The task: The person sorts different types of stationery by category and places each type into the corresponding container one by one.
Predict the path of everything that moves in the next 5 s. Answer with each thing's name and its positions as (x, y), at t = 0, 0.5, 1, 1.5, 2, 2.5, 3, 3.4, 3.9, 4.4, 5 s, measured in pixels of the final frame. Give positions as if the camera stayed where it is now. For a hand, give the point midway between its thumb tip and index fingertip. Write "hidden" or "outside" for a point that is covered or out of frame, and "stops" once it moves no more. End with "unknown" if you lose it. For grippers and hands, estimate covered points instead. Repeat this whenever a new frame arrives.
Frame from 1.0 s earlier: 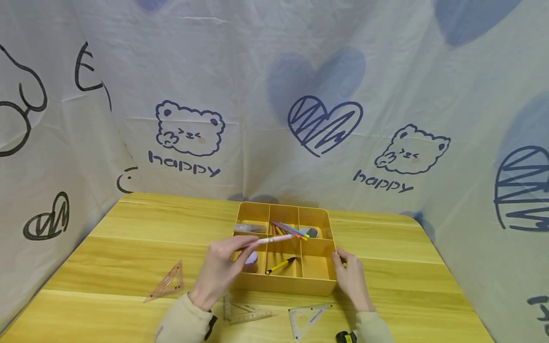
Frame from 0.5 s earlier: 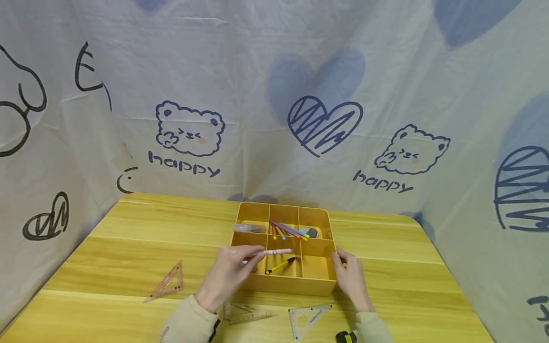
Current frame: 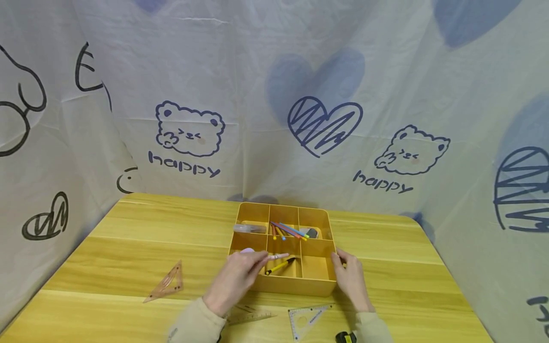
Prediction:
left hand: (269, 255) (272, 258) (272, 260) (273, 261) (265, 258) (230, 231) (230, 239) stops
right hand: (329, 246) (329, 246) (328, 246) (329, 246) (329, 246) (329, 246) (329, 246) (331, 244) (308, 290) (292, 315) (298, 319)

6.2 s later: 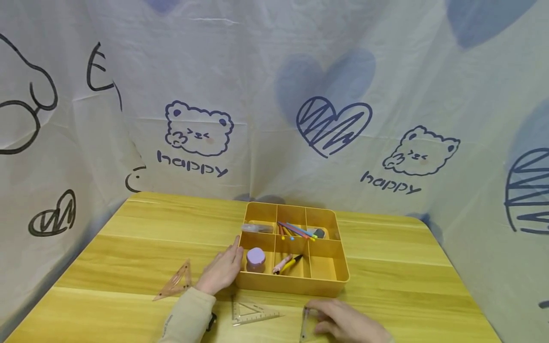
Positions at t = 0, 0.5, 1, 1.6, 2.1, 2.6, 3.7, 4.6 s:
clear set square with blue dots: (310, 322) (316, 312) (329, 290) (339, 267) (341, 258) (334, 266) (330, 268) (326, 262)
right hand: (303, 314) (309, 297) (328, 280) (344, 261) (347, 253) (336, 252) (332, 246) (343, 244)

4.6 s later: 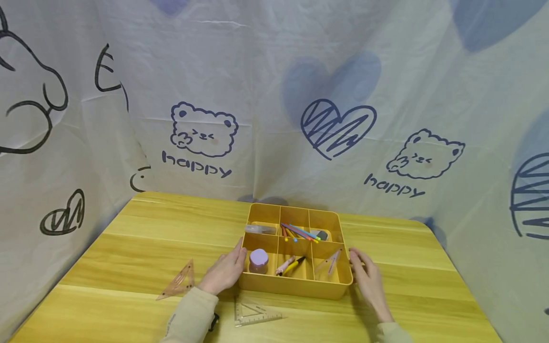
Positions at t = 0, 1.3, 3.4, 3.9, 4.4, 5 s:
clear brownish set square: (253, 313) (253, 313) (262, 319) (263, 319) (260, 326) (269, 314)
left hand: (244, 239) (242, 256) (250, 299) (250, 301) (250, 308) (264, 311)
right hand: (346, 246) (339, 250) (339, 250) (339, 249) (339, 249) (335, 247)

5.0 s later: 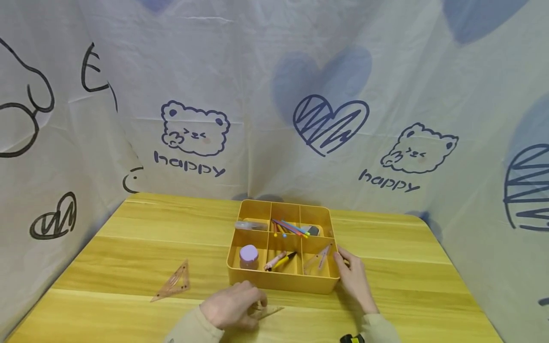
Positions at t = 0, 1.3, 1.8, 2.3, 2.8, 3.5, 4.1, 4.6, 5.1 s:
clear brownish set square: (264, 313) (300, 262) (320, 249) (325, 244) (326, 253) (316, 263) stops
translucent orange set square: (176, 283) (176, 283) (176, 283) (176, 283) (176, 283) (176, 283) (176, 283) (181, 278) (188, 275)
left hand: (259, 310) (302, 259) (322, 241) (320, 244) (316, 251) (303, 245) (201, 250) (181, 273) (193, 274)

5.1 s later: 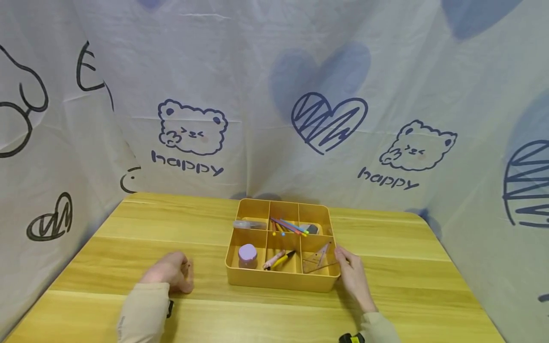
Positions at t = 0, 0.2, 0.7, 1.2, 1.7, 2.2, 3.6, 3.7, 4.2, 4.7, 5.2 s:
translucent orange set square: (187, 275) (193, 272) (197, 268) (196, 269) (196, 268) (196, 268) (205, 242) (209, 239) (226, 229) (249, 235) (274, 243)
left hand: (192, 275) (198, 272) (203, 270) (203, 270) (201, 270) (200, 269) (214, 238) (217, 235) (230, 229) (252, 234) (275, 238)

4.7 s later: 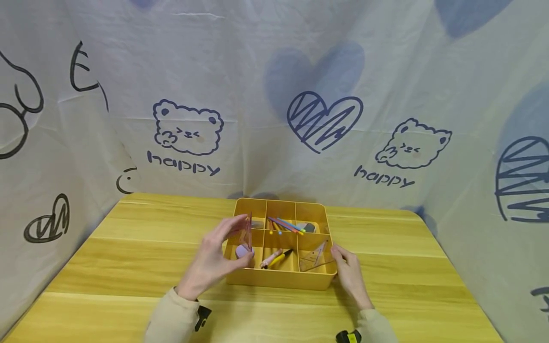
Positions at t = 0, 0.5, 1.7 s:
translucent orange set square: (245, 234) (271, 242) hidden
left hand: (249, 233) (271, 237) unknown

